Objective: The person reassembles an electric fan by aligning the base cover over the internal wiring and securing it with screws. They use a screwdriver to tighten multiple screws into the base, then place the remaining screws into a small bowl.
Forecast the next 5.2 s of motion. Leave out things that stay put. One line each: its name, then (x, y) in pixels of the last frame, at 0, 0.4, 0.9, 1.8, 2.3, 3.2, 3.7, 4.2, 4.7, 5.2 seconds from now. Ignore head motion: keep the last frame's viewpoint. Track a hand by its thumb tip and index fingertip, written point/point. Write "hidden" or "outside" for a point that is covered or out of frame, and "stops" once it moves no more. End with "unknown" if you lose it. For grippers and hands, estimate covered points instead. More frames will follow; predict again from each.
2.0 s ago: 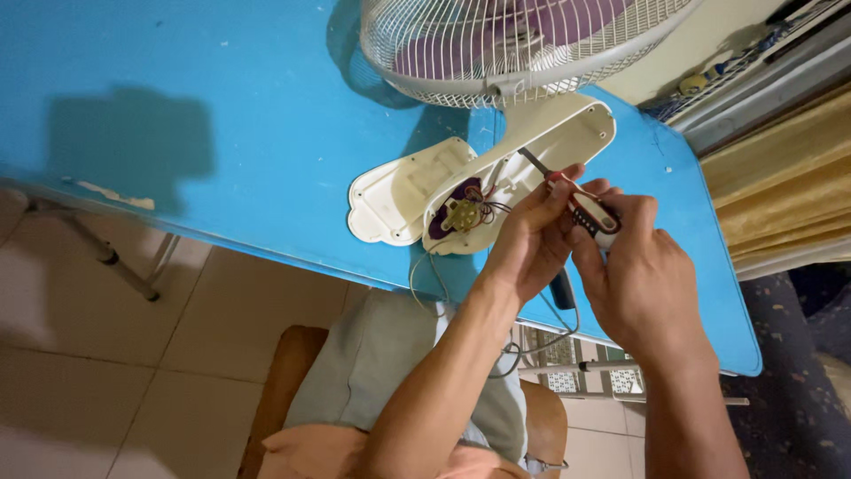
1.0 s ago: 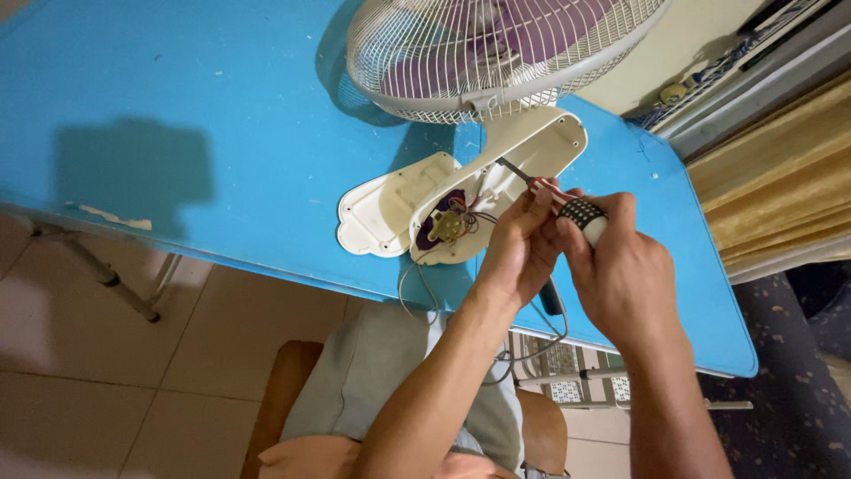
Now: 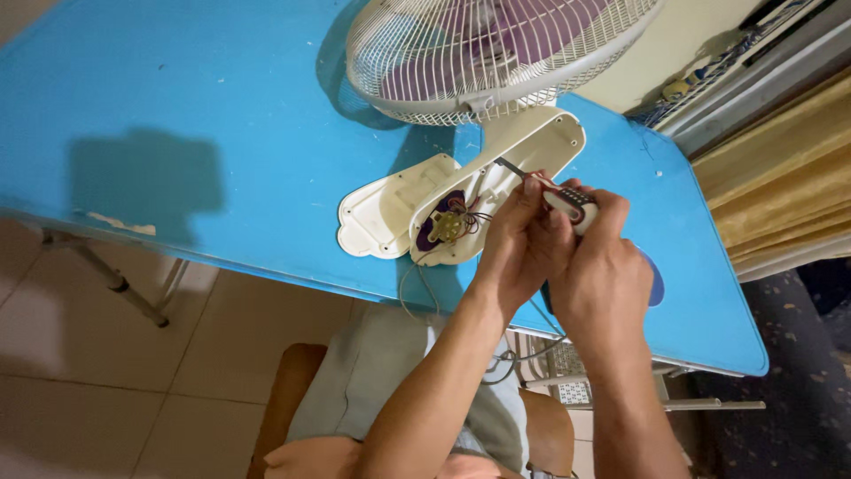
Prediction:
stars-and-stripes screwdriver: (549, 193) (550, 196) (550, 205) (546, 210) (575, 230) (564, 219) (563, 218) (562, 218) stops
left hand: (527, 179)/(551, 183) (533, 184)/(552, 188) (529, 191)/(549, 189) (529, 202)/(551, 190) (565, 227)/(573, 210) (557, 218)/(567, 203) (548, 213)/(561, 200) (555, 214)/(567, 201) (546, 216)/(557, 203) (542, 210)/(556, 200)
right hand: (557, 215)/(592, 195) (569, 226)/(594, 199) (563, 234)/(590, 204) (560, 239)/(589, 216) (598, 258)/(620, 241) (584, 254)/(608, 239) (587, 242)/(606, 237) (592, 246)/(607, 238) (579, 246)/(597, 238) (573, 243)/(593, 234)

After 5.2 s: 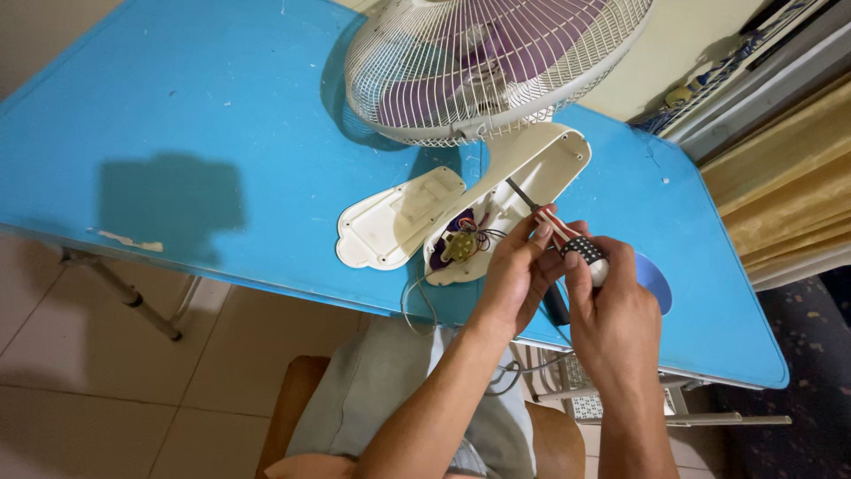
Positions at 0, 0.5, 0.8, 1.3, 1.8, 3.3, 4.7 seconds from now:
stars-and-stripes screwdriver: (557, 230) (554, 226) (551, 218) (562, 229) (638, 300) (582, 272) (581, 273)
white electric fan with purple blades: (500, 124) (500, 124) (500, 124) (500, 124) (542, 131) (529, 136) (529, 140)
left hand: (542, 223)/(558, 212) (531, 219)/(550, 206) (535, 213)/(550, 200) (550, 225)/(559, 213) (473, 223)/(457, 202) (464, 259)/(453, 211) (474, 262)/(462, 218)
right hand: (574, 256)/(595, 246) (568, 262)/(588, 222) (563, 249)/(586, 221) (586, 262)/(596, 242) (650, 336)/(659, 319) (582, 300)/(602, 285) (579, 298)/(601, 282)

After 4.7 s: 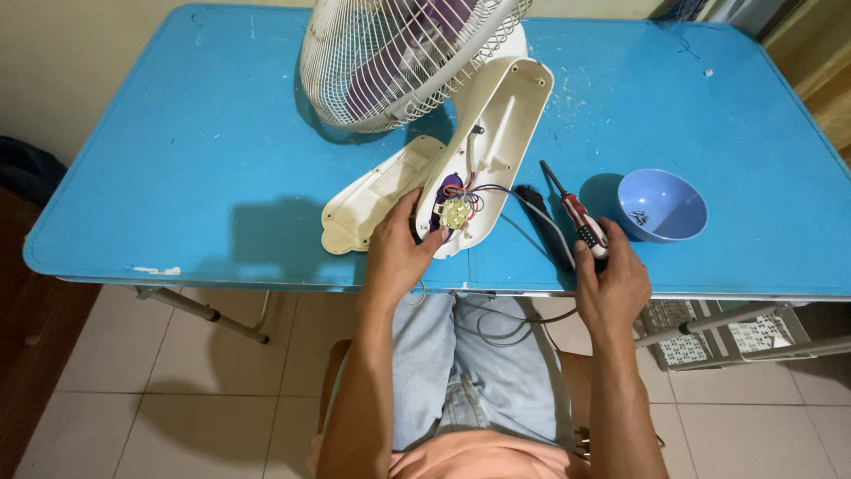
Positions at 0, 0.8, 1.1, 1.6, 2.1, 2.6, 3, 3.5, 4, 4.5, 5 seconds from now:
left hand: (445, 231)/(423, 189) (444, 230)/(422, 189) (443, 231)/(420, 187) (443, 230)/(421, 188) (443, 229)/(422, 189) (447, 230)/(421, 187) (445, 231)/(419, 187) (446, 232)/(418, 187) (455, 230)/(444, 190) stops

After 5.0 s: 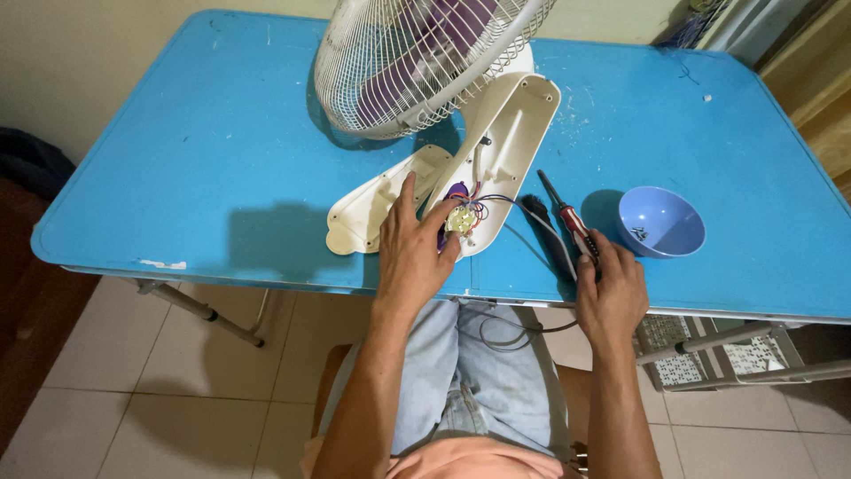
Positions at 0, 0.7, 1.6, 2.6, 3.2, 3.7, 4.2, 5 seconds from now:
white electric fan with purple blades: (460, 94) (460, 94) (466, 85) (467, 88) (460, 91) (455, 94) (451, 105) (489, 55)
grey power cord: (560, 327) (560, 327) (575, 294) (534, 284) (654, 212) (683, 98) (752, 146) (714, 119)
left hand: (455, 239)/(455, 198) (437, 220)/(433, 209) (447, 210)/(441, 196) (458, 207)/(464, 186) (456, 220)/(445, 182) (454, 229)/(443, 194) (451, 228)/(442, 190) (573, 140)/(557, 111)
right hand: (586, 255)/(596, 231) (587, 253)/(597, 234) (561, 284)/(569, 273) (523, 287)/(517, 275) (656, 219)/(638, 197) (686, 128)/(657, 94) (801, 152)/(777, 128) (741, 137)/(724, 128)

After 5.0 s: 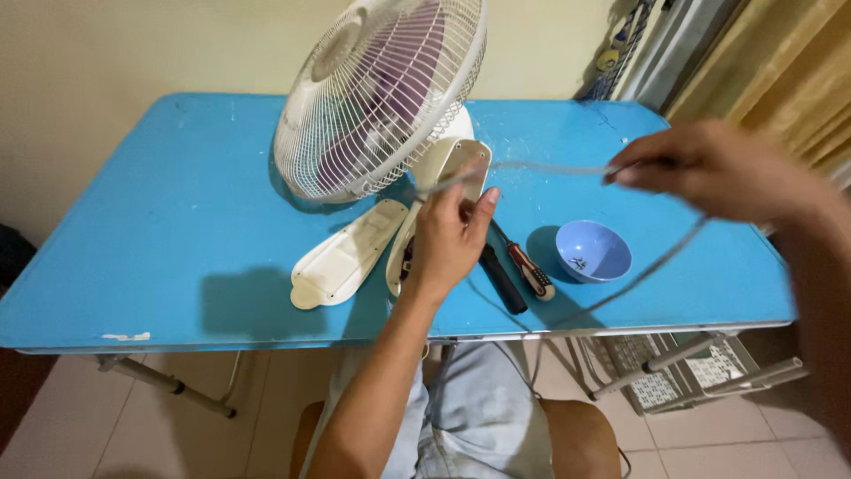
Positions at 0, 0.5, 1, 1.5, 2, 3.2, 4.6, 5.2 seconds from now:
white electric fan with purple blades: (406, 146) (406, 146) (406, 146) (406, 146) (406, 146) (405, 138) (401, 164) (409, 154)
grey power cord: (605, 170) (590, 140) (546, 107) (487, 153) (477, 129) (478, 136) (616, 221) (616, 221)
thin pull string: (425, 353) (425, 353) (425, 353) (425, 353) (425, 353) (425, 353) (406, 328) (443, 300)
left hand: (496, 194)/(481, 171) (472, 222)/(461, 199) (496, 211)/(482, 215) (478, 184)/(472, 169) (463, 170)/(464, 141) (463, 144)/(454, 142) (412, 329)/(404, 320) (454, 305)/(436, 264)
right hand: (631, 182)/(620, 175) (611, 133)/(596, 133) (604, 70)/(601, 53) (500, 159)/(497, 152) (486, 128)/(492, 126) (487, 145)/(487, 128) (489, 148)/(488, 95) (516, 130)/(518, 77)

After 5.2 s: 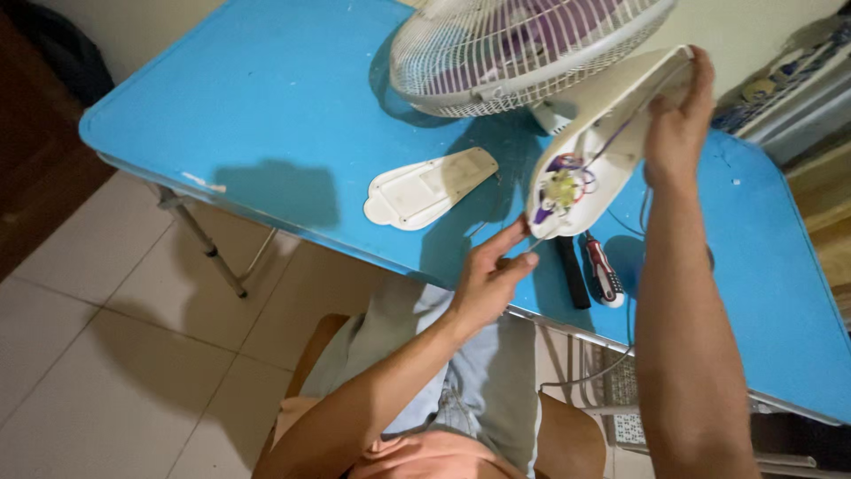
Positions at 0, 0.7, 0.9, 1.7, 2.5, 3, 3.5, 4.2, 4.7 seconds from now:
white electric fan with purple blades: (556, 85) (564, 80) (565, 86) (571, 83) (571, 81) (579, 72) (579, 78) (580, 73) (587, 75)
cream plastic base cover: (428, 189) (428, 189) (428, 189) (428, 189) (428, 189) (428, 189) (428, 189) (427, 173) (446, 179)
thin pull string: (528, 250) (536, 243) (540, 237) (519, 221) (432, 240) (494, 251) (479, 256) stops
left hand: (533, 260)/(528, 214) (537, 250)/(532, 244) (533, 240)/(530, 234) (510, 223)/(505, 221) (350, 263)/(349, 256) (481, 248)/(485, 227) (473, 213)/(479, 193) (413, 201)/(408, 188) (376, 197)/(393, 200)

